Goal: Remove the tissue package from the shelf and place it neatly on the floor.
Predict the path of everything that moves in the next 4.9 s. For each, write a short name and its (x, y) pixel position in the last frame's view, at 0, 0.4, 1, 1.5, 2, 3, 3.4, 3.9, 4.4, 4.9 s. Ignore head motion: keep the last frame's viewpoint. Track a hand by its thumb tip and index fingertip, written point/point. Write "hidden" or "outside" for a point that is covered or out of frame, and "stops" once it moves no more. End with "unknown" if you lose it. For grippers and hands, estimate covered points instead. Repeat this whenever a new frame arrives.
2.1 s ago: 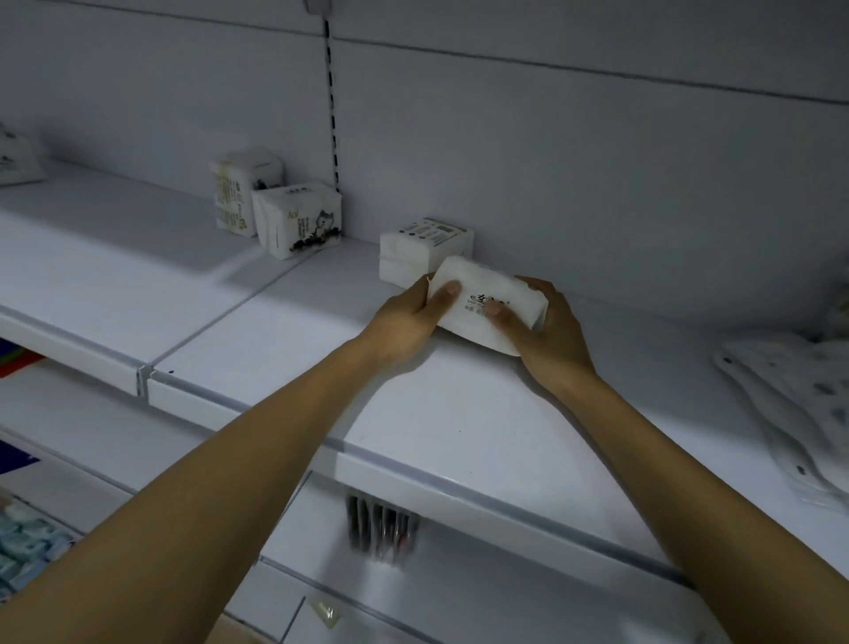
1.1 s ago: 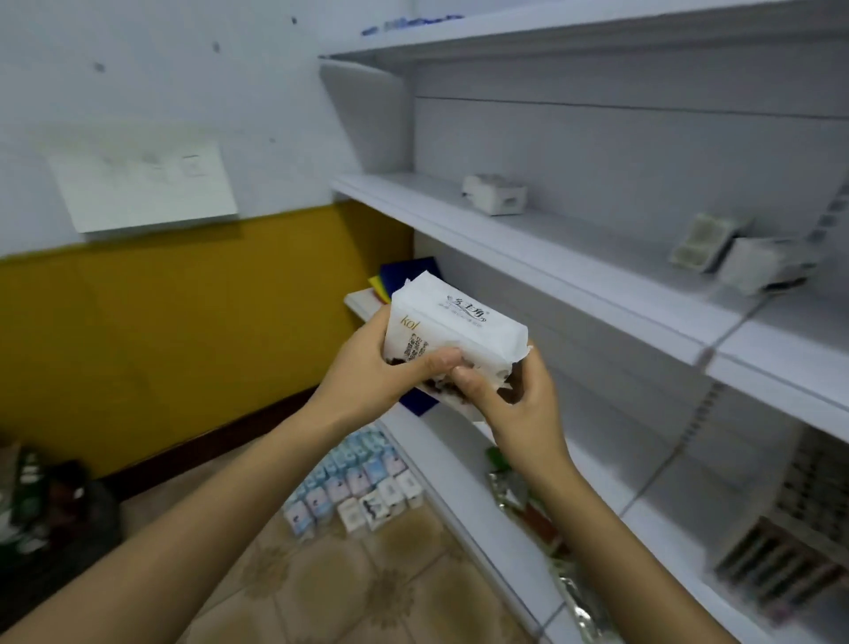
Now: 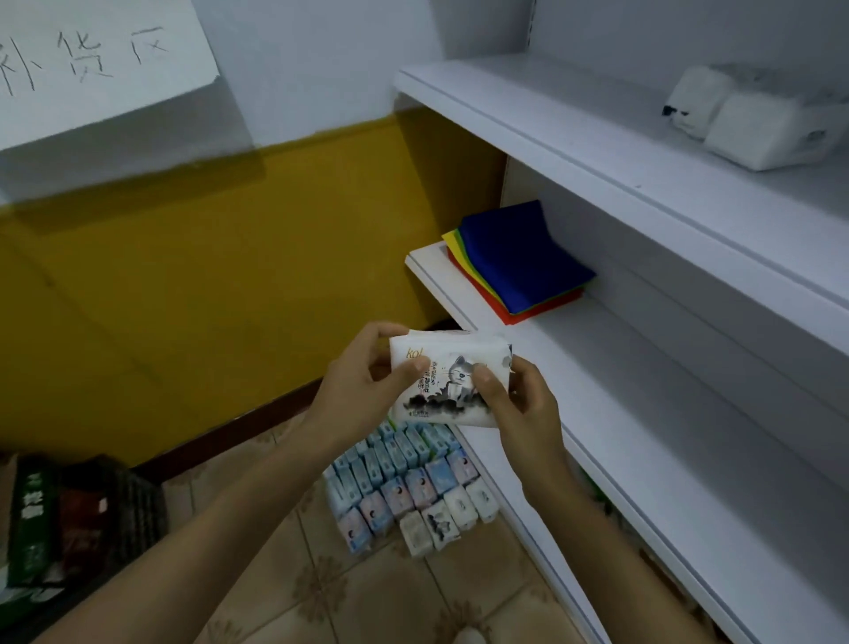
white tissue pack with cat print: (451, 378) (412, 322) (403, 370) (414, 401) (387, 526) (391, 543) (391, 543) hidden hidden hidden
left hand: (425, 356)/(413, 336) (389, 290)/(389, 290) (413, 331)/(419, 334) (409, 377)/(418, 371) (375, 518)/(379, 504) (390, 514)/(402, 492) (436, 414)/(465, 372) (523, 346)/(619, 197) unknown
right hand: (479, 371)/(484, 352) (458, 317)/(445, 323) (445, 386)/(447, 395) (436, 430)/(454, 431) (394, 549)/(397, 547) (406, 535)/(431, 535) (449, 415)/(484, 381) (618, 404)/(781, 319) unknown

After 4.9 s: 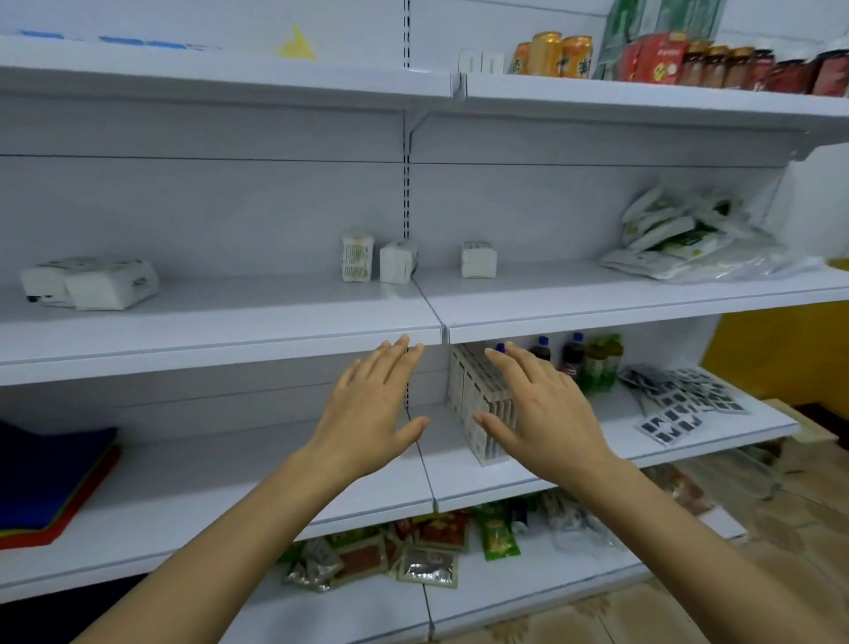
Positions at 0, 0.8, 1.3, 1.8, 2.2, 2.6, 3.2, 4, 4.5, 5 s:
white tissue pack with cat print: (478, 259) (478, 259) (478, 259) (478, 259) (487, 252) (496, 238) (460, 228) (57, 595) outside outside
white tissue pack with cat print: (398, 262) (398, 262) (413, 265) (444, 265) stops
left hand: (432, 403)/(420, 328) (427, 267)/(416, 239) (428, 261)/(412, 248) (468, 271)/(415, 243) (460, 273)/(422, 261) (448, 250)/(418, 246) (423, 225)/(403, 228) (44, 623)/outside outside outside
right hand: (472, 406)/(486, 339) (479, 282)/(488, 254) (487, 266)/(491, 248) (463, 248)/(462, 237) (478, 255)/(489, 246) (495, 234)/(493, 229) (446, 251)/(432, 219) (75, 605)/(56, 576) outside outside

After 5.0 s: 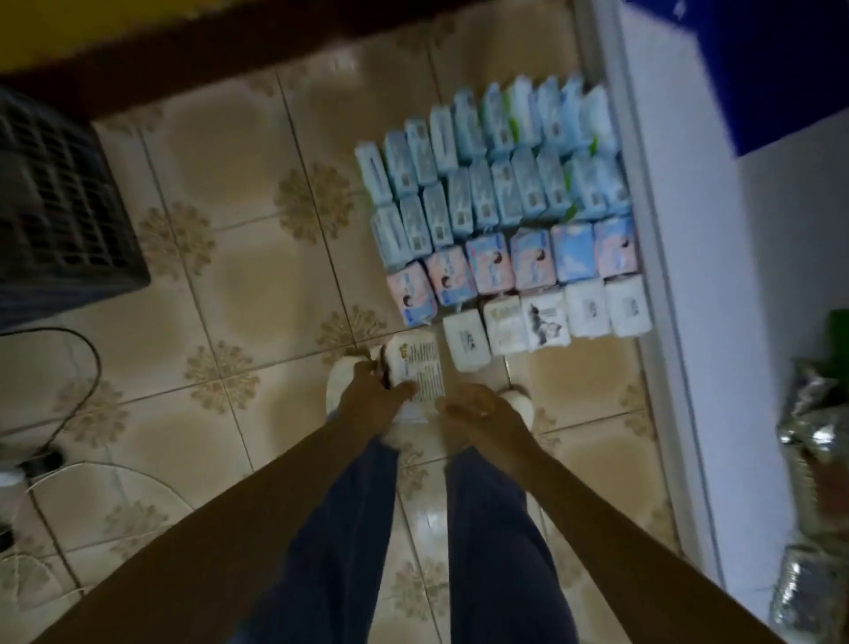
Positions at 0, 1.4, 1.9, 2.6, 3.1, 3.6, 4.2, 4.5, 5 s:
white tissue pack with cat print: (415, 374) (428, 353) stops

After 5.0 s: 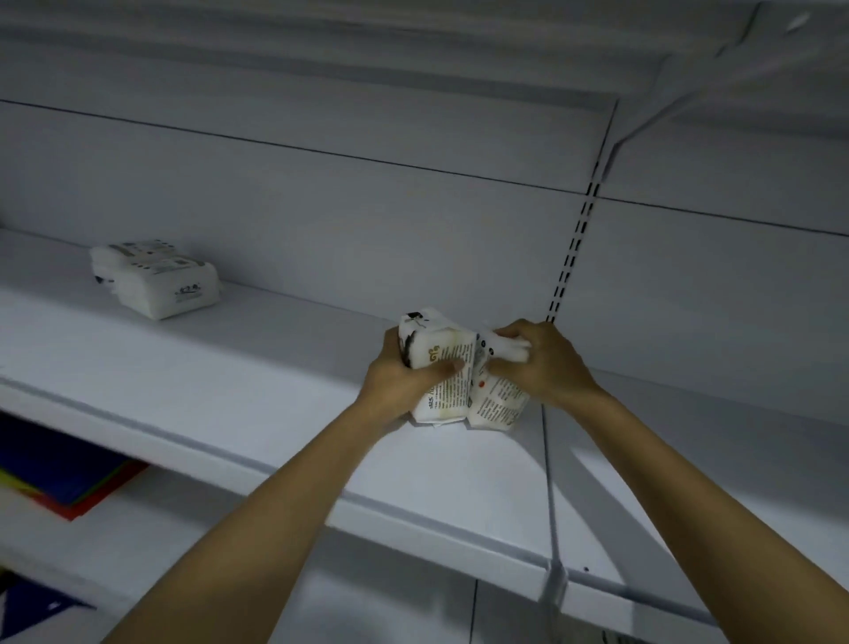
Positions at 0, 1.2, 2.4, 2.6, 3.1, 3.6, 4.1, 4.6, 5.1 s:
white tissue pack with cat print: (438, 367) outside outside outside outside stops
white tissue pack with cat print: (500, 382) outside outside stops
left hand: (465, 370)/(424, 343) outside outside outside outside outside outside (47, 324)/(11, 264) (164, 316)/(109, 262)
right hand: (482, 366)/(492, 334) outside outside outside outside outside outside (85, 327)/(111, 272) (168, 257)/(186, 260)

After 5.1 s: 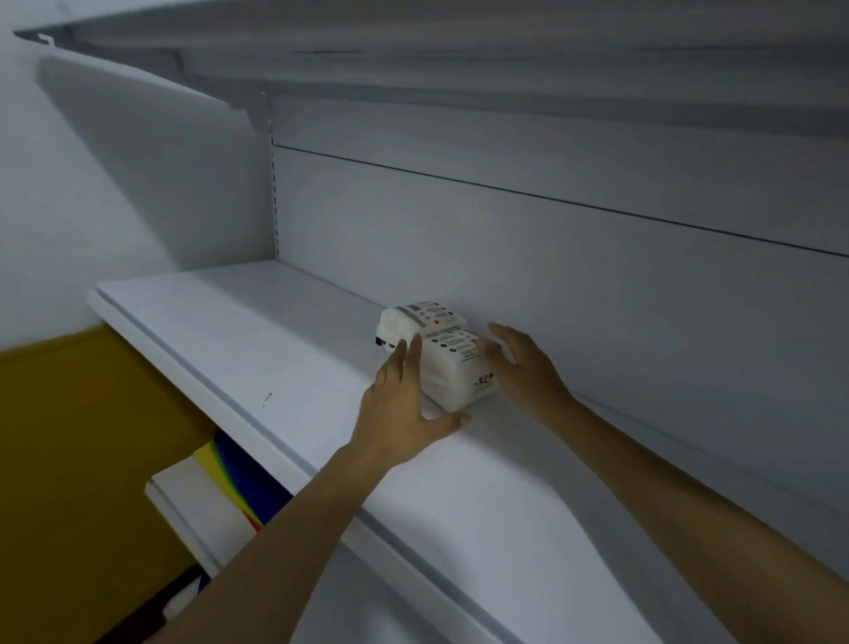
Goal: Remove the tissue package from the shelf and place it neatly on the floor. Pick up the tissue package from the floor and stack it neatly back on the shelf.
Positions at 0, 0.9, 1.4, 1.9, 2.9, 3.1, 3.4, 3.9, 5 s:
white tissue pack with cat print: (459, 368) (412, 361) (385, 344) (365, 355) outside outside outside outside outside
white tissue pack with cat print: (417, 325) (417, 325) (444, 367) (460, 402) outside outside outside outside outside
left hand: (470, 414)/(414, 336) (421, 351)/(367, 339) (382, 332)/(346, 334) (348, 365)/(359, 365) outside outside outside outside outside
right hand: (480, 340)/(482, 338) (401, 305)/(407, 300) (420, 377)/(451, 348) (452, 391)/(433, 390) outside outside outside outside outside

